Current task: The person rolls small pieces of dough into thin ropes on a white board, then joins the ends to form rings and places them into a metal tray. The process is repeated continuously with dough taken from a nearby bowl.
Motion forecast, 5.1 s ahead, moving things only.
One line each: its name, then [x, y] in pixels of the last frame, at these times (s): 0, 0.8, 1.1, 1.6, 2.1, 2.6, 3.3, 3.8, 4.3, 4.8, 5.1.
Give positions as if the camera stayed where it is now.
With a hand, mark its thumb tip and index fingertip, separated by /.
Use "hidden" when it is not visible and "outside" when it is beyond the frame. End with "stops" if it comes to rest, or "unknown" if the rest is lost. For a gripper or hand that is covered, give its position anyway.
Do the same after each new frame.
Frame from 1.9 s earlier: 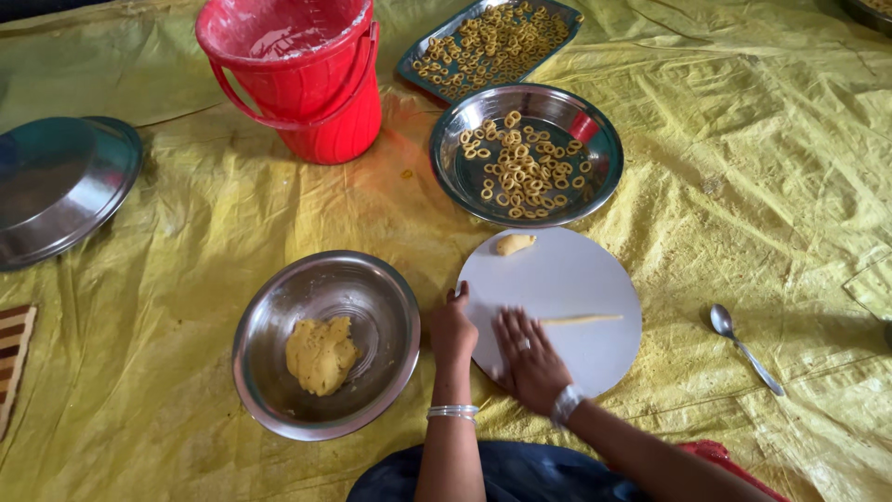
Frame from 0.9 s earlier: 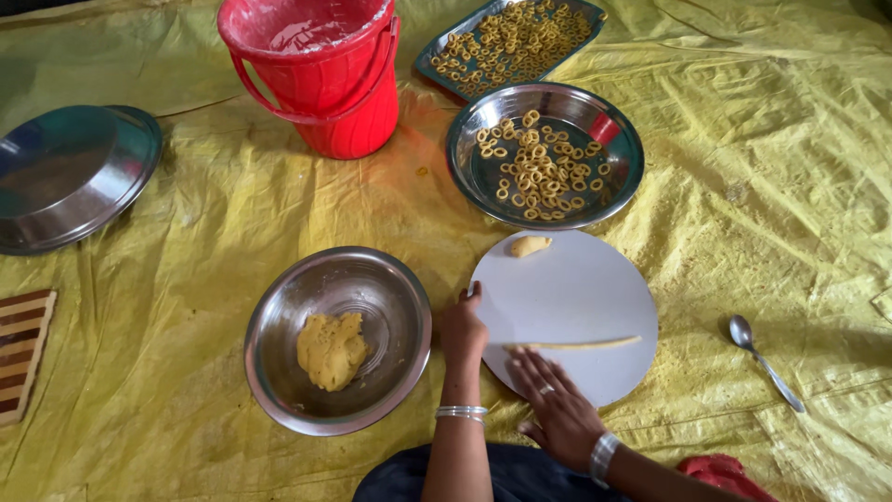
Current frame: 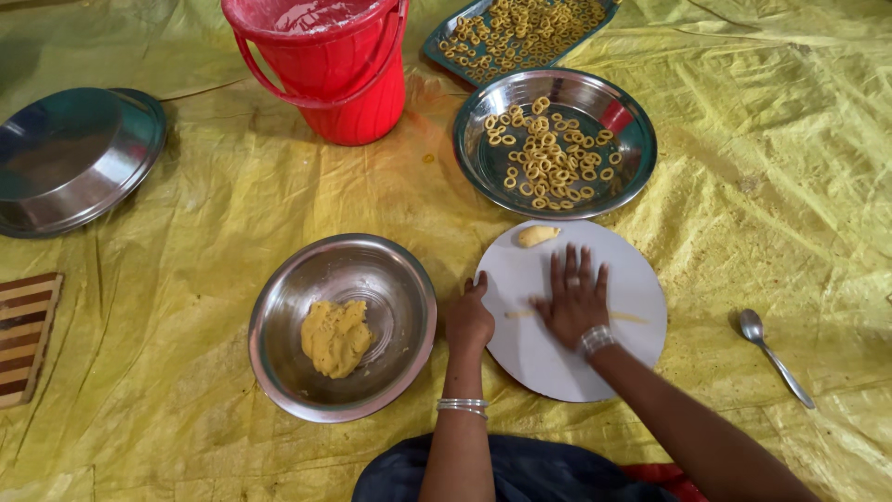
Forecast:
thin dough rope: [577, 314] [569, 296] [567, 320] [568, 314] [568, 327] [571, 325] [568, 324] [567, 303] [572, 279] [570, 320] [570, 320]
left hand: [474, 313]/[482, 275] [470, 281]/[466, 259] [468, 284]/[470, 256] [470, 286]/[473, 257] [474, 288]/[478, 265] [470, 288]/[477, 265] [470, 284]/[481, 266] [470, 280]/[481, 267] [471, 281]/[479, 265] [589, 448]/[595, 449] outside
right hand: [532, 297]/[558, 251] [488, 330]/[510, 279] [477, 356]/[502, 303] [481, 348]/[498, 297] [513, 378]/[538, 317] [530, 382]/[544, 320] [544, 375]/[561, 313] [550, 325]/[571, 277] [577, 254]/[606, 216] [690, 292]/[750, 267] outside/[850, 300]

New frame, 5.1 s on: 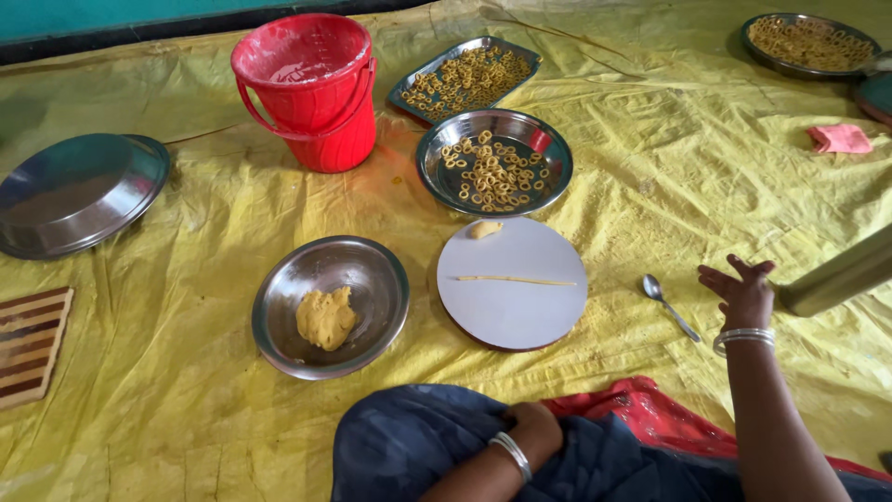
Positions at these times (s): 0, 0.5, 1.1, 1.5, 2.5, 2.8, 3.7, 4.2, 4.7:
thin dough rope: [513, 279] [513, 279] [513, 279] [513, 279] [513, 279] [513, 279] [529, 257] [521, 244] [524, 239]
left hand: [571, 435]/[574, 434] [587, 482]/[589, 478] outside [573, 422]/[568, 418] [586, 398]/[581, 387] [572, 349]/[571, 336] [469, 256]/[474, 247] [420, 256]/[413, 245] [417, 263]/[406, 251]
right hand: [771, 262]/[726, 260] [831, 284]/[764, 266] [734, 272]/[686, 268] [687, 286]/[669, 288] [661, 364]/[658, 356] [634, 360]/[616, 338] [517, 305]/[542, 265] [497, 277]/[520, 240] [457, 272]/[475, 234]

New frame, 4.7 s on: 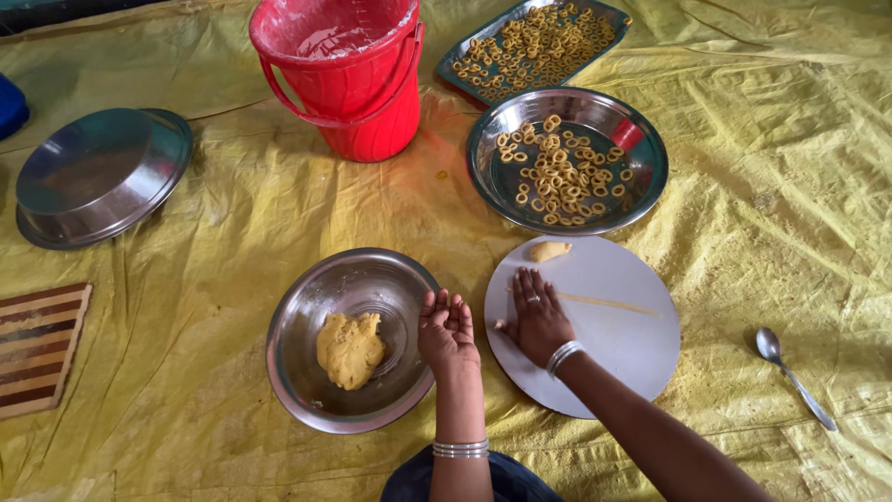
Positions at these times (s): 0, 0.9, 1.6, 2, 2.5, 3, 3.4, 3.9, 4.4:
thin dough rope: [585, 300] [582, 343] [582, 337] [552, 322] [567, 333] [562, 332] [549, 324] stops
left hand: [445, 310]/[431, 295] [448, 310]/[435, 296] [446, 311]/[428, 302] [453, 313]/[435, 302] [591, 380]/[609, 385] [561, 328]/[565, 326] [584, 337]/[564, 303] [577, 347]/[575, 319] [582, 349]/[567, 305]
right hand: [494, 324]/[517, 275] [483, 383]/[501, 322] [511, 329]/[509, 303] [546, 262]/[548, 251] [638, 352]/[639, 343] [608, 343]/[606, 334] [591, 350]/[593, 339] stops

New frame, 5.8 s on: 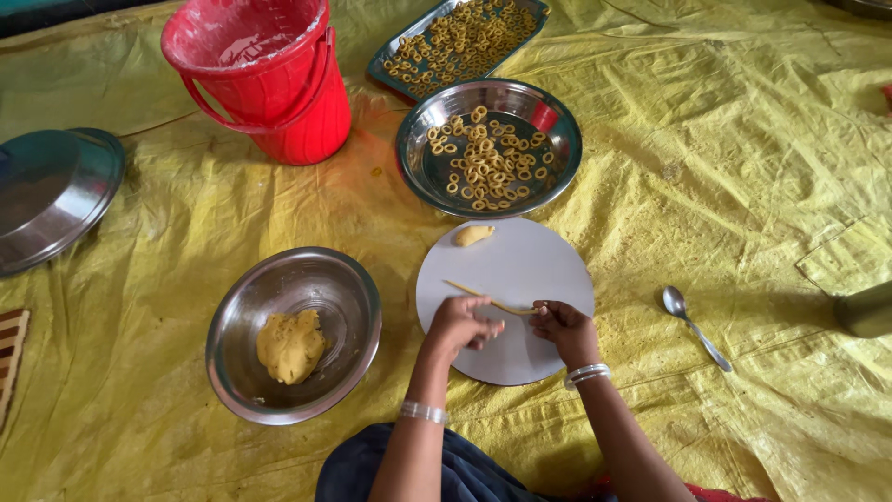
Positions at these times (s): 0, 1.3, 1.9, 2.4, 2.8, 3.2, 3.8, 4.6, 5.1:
small dough ring: hidden [522, 327] [520, 327] [518, 331] [516, 335] [513, 343] [512, 340] hidden hidden
left hand: [497, 326]/[487, 296] [512, 315]/[517, 319] [515, 314]/[518, 321] [516, 318]/[516, 329] [517, 324]/[516, 335] [516, 330]/[513, 342] [512, 329]/[512, 337] [486, 199]/[486, 191] [497, 320]/[511, 321]
right hand: [544, 308]/[540, 304] [529, 317]/[527, 310] [524, 323]/[528, 316] [522, 326]/[526, 318] [527, 324]/[519, 314] [523, 333]/[514, 327] [538, 316]/[533, 310] [539, 316]/[530, 310] [525, 320]/[522, 307]

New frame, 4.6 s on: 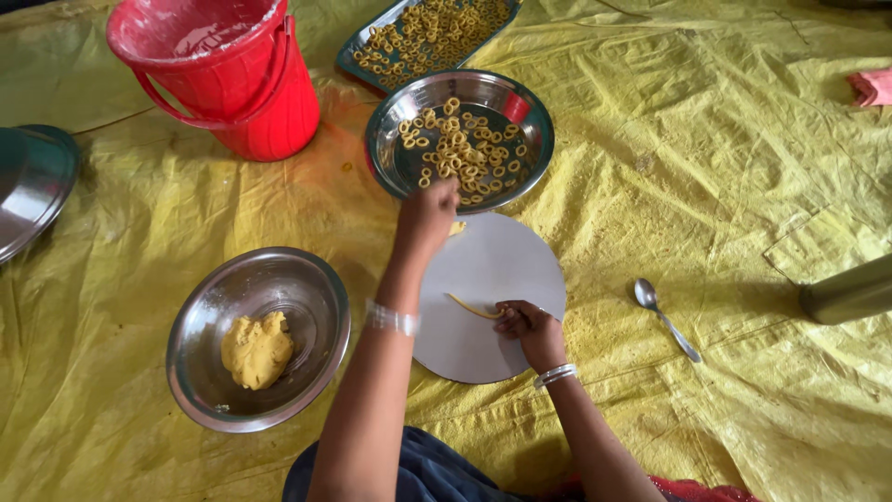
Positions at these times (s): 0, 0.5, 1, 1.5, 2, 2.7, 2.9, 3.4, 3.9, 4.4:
thin dough rope: [475, 311] [472, 309] [479, 297] [486, 301] [491, 325] [509, 322] [500, 317] [501, 320] [480, 293] [480, 293]
small dough ring: hidden hidden [489, 315] [491, 323] [495, 342] [483, 334] [471, 328] hidden hidden hidden
left hand: [455, 195]/[456, 187] [468, 317]/[482, 318] [478, 300]/[482, 295] [487, 308]/[486, 303] [491, 333]/[481, 304] [478, 321]/[479, 306] [479, 318]/[478, 304] [460, 135]/[460, 114] [420, 303]/[424, 293] [424, 287]/[427, 279]
right hand: [510, 312]/[501, 307] [495, 317]/[493, 304] [501, 312]/[502, 296] [494, 316]/[499, 299] [496, 323]/[485, 316] [513, 312]/[505, 314] [504, 315]/[499, 314] [501, 318]/[497, 321] [513, 303]/[512, 279] [456, 332]/[480, 283]

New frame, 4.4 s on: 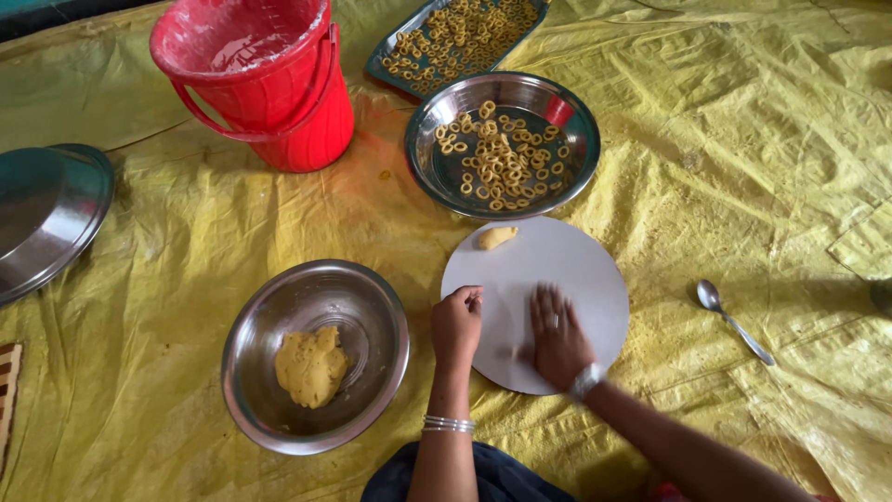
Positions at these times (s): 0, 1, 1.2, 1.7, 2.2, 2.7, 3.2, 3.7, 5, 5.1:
small dough piece: hidden hidden hidden hidden hidden hidden [553, 325] [554, 304] hidden hidden
left hand: [478, 297]/[480, 289] [480, 295]/[482, 287] [480, 295]/[482, 287] [480, 294]/[482, 287] [479, 296]/[479, 286] [476, 296]/[478, 287] [478, 296]/[478, 288] [477, 296]/[479, 289] [461, 327]/[441, 324] [460, 325]/[452, 333]
right hand: [513, 344]/[535, 291] [509, 245]/[509, 221] [508, 248]/[510, 225] [517, 239]/[522, 239] [540, 258]/[540, 234] [528, 306]/[555, 265] [507, 384]/[527, 325] [558, 302]/[549, 297] [514, 320]/[536, 267] [524, 272]/[564, 227]

